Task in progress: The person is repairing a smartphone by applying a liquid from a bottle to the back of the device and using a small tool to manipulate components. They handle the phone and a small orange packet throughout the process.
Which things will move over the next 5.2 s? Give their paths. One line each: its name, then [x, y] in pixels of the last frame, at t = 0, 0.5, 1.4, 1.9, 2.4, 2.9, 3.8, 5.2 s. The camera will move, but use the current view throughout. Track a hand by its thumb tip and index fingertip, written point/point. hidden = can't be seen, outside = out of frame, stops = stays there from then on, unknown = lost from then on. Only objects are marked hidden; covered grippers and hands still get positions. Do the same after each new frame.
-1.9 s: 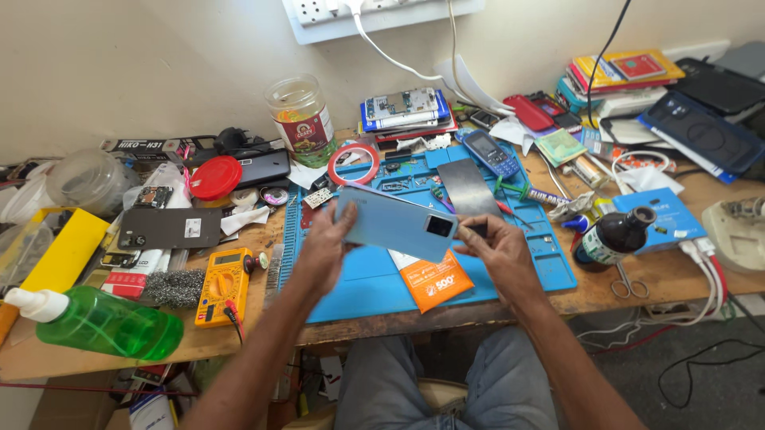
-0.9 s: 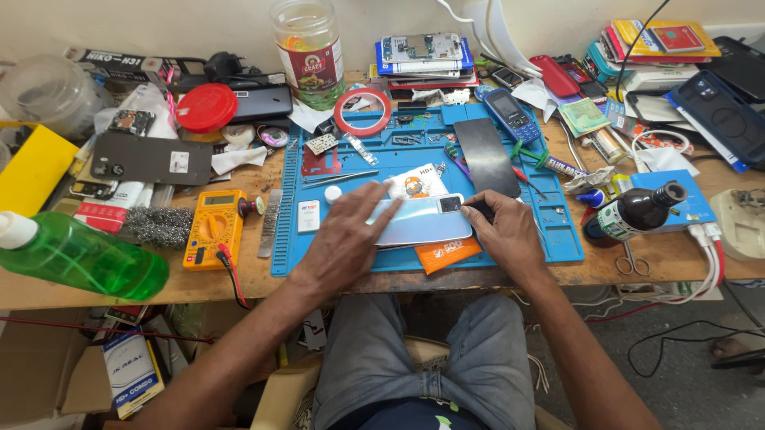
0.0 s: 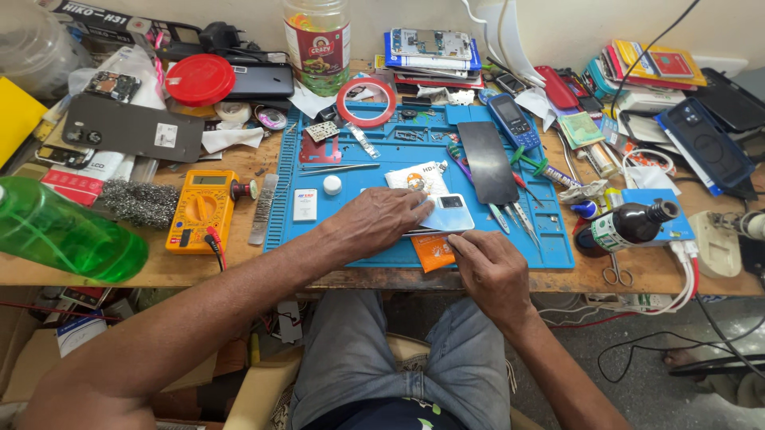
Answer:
dark glass bottle: [622, 228] [622, 228] [622, 228] [622, 228] [622, 228] [622, 228] [622, 228] [547, 209]
small thin metal pry tool: hidden hidden hidden hidden hidden hidden [461, 249] [458, 193]
left hand: [412, 218]/[425, 203] [410, 213]/[433, 199] [414, 212]/[429, 205] [408, 214]/[428, 205] [416, 213]/[428, 207] [418, 215]/[426, 209] [407, 249]/[403, 200] [447, 162]/[456, 149]
right hand: [457, 249]/[453, 236] [457, 244]/[451, 228] [507, 236]/[499, 232] [460, 239]/[453, 223] [457, 246]/[454, 231] [474, 247]/[467, 237] [458, 268]/[480, 224] [526, 229]/[556, 186]

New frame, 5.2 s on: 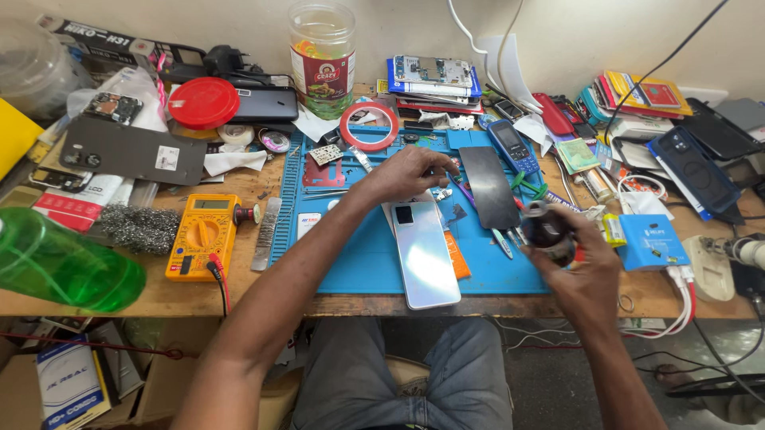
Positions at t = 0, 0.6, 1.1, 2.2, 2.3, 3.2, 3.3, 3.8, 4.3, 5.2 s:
dark glass bottle: [550, 234] [508, 218] [503, 216] [503, 216] [504, 216] [506, 216] [506, 216] [505, 216] [504, 215] [554, 216]
left hand: [447, 184]/[455, 170] [452, 166]/[446, 158] [455, 168]/[448, 158] [456, 170]/[450, 159] [456, 170]/[450, 159] [456, 172]/[450, 160] [456, 172]/[450, 160] [455, 175]/[449, 162] [455, 175]/[448, 162] [446, 174]/[440, 163]
right hand: [527, 252]/[555, 210] [501, 238]/[487, 200] [503, 233]/[477, 203] [504, 229]/[478, 203] [508, 228]/[478, 203] [505, 228]/[479, 203] [505, 228]/[479, 202] [505, 227]/[478, 201] [508, 227]/[478, 202] [538, 235]/[565, 191]

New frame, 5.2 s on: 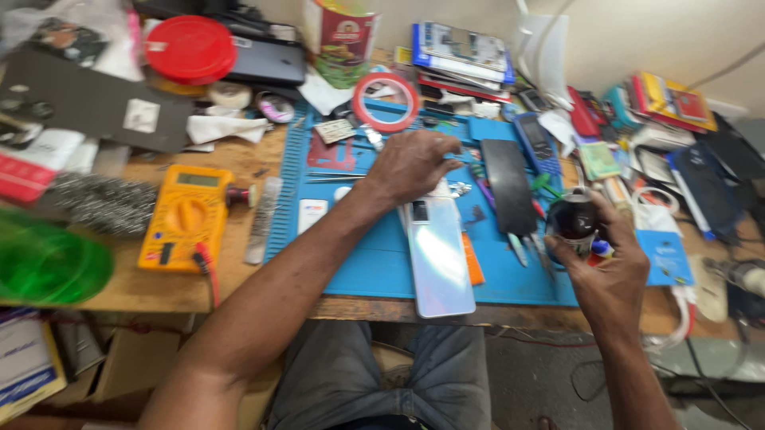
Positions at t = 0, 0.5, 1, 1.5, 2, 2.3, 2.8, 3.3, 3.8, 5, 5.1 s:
light blue smartphone: [440, 256] [440, 256] [440, 256] [445, 264] [450, 271] [454, 279] [457, 281] stops
dark glass bottle: [573, 227] [615, 287] [630, 267] stops
small thin metal pry tool: [473, 216] [473, 216] [473, 216] [473, 216] [473, 216] [487, 230] stops
left hand: [458, 167]/[452, 154] [439, 170]/[436, 156] [432, 172]/[427, 163] [422, 196]/[414, 177] [400, 186]/[432, 182] [406, 194]/[437, 197] [412, 196]/[443, 208] stops
right hand: [549, 243]/[585, 201] [598, 290]/[632, 279] [492, 266]/[503, 241] [408, 309]/[468, 251] [471, 269]/[489, 233] [468, 228]/[463, 237] [461, 228]/[458, 236] [459, 220]/[456, 229] [465, 225]/[463, 231] [459, 227]/[458, 234] [459, 226]/[458, 234]

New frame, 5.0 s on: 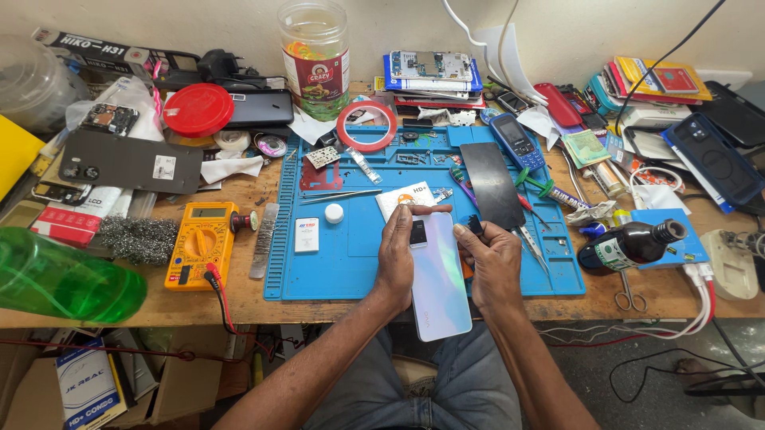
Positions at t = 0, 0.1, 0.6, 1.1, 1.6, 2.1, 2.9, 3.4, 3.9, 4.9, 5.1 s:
light blue smartphone: [439, 276] [438, 276] [438, 276] [434, 272] [435, 276] [434, 276] [430, 272] [432, 273] [424, 267] [381, 222] [386, 219]
orange and white packet: [424, 233] [424, 233] [424, 233] [424, 233] [424, 233] [424, 233] [424, 233] [424, 233] [424, 233] [416, 244] [418, 251]
small thin metal pry tool: [475, 225] [474, 224] [474, 217] [477, 216] [476, 219] [477, 222] [475, 220] [476, 219] [481, 218] [459, 214] [459, 214]
left hand: [402, 209]/[431, 216] [402, 209]/[431, 217] [404, 206]/[434, 216] [443, 219]/[440, 211] [446, 226]/[442, 214] [444, 225]/[439, 213] [439, 215]/[439, 214] [441, 217]/[439, 215] [447, 215]/[443, 211] [439, 189]/[427, 184] [444, 190]/[431, 187]
right hand: [455, 229]/[456, 236] [456, 228]/[457, 236] [456, 220]/[457, 229] [464, 218]/[463, 226] [461, 222]/[461, 229] [463, 222]/[463, 230] [458, 221]/[457, 230] [459, 220]/[460, 229] [472, 219]/[468, 224] [423, 275]/[431, 242] [429, 284]/[426, 244]

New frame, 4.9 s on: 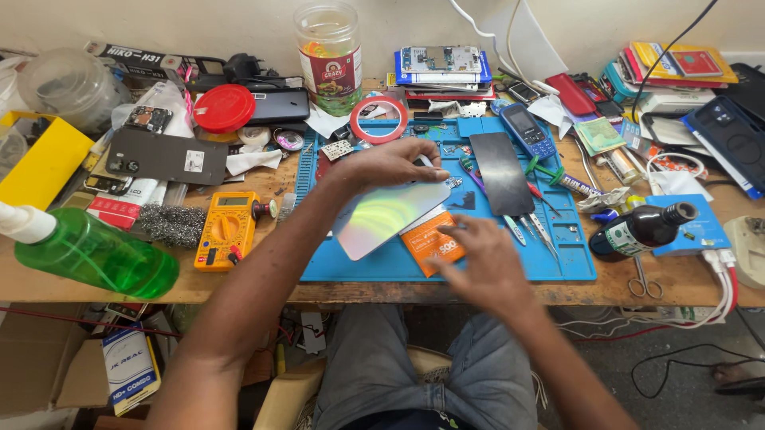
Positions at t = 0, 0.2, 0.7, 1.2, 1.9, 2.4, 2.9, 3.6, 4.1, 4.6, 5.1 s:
light blue smartphone: [393, 213] [399, 210] [414, 243] [417, 237] [417, 231] [419, 228] [417, 230] [415, 232] [415, 236] [419, 242] [421, 242]
dark glass bottle: [637, 231] [637, 231] [637, 231] [637, 231] [637, 231] [637, 231] [637, 231] [637, 231] [637, 231] [637, 224] [540, 236]
orange and white packet: [424, 231] [427, 237] [434, 243] stops
small thin metal pry tool: [465, 201] [465, 201] [479, 243] [478, 252] [467, 245] [452, 235] [460, 241] [470, 248] [469, 254] stops
left hand: [449, 178]/[438, 175] [454, 180]/[443, 178] [463, 236]/[458, 208] [416, 264]/[436, 226] [420, 230]/[429, 221] [424, 230]/[425, 223] [426, 233]/[426, 225] [424, 249]/[435, 220] [427, 262]/[442, 217] [406, 271]/[401, 218] [410, 271]/[403, 219]
right hand: [434, 263]/[442, 231] [440, 272]/[437, 234] [476, 253]/[485, 228] [480, 254]/[479, 242] [480, 258]/[477, 243] [470, 248]/[464, 234] [483, 252]/[470, 229] [487, 255]/[478, 228] [536, 247]/[571, 233] [594, 230]/[655, 207] [535, 256]/[525, 215]

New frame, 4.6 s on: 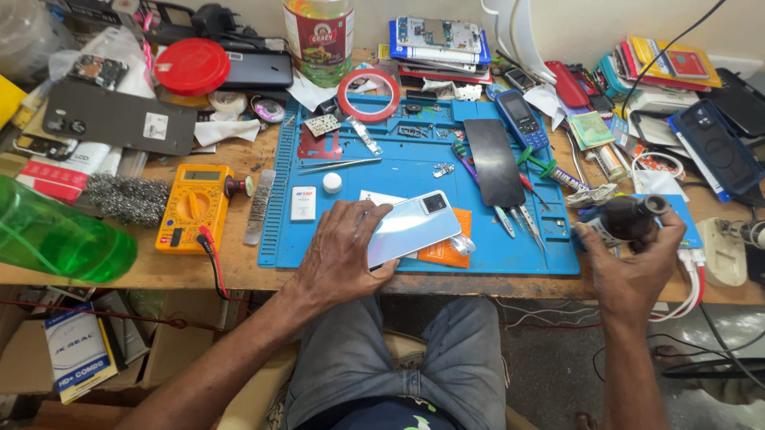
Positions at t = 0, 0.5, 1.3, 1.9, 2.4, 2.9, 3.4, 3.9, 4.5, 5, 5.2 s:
dark glass bottle: [620, 222] [530, 231] [522, 231] [522, 230] [522, 230] [523, 228] [525, 227] [627, 243] [628, 233] stops
right hand: [576, 226]/[636, 206] [519, 248]/[513, 208] [522, 242]/[500, 216] [525, 239]/[501, 216] [532, 240]/[501, 215] [532, 238]/[502, 214] [531, 239]/[508, 212] [596, 244]/[645, 229] [599, 237]/[662, 220] [455, 257]/[477, 238] [457, 251]/[472, 240]

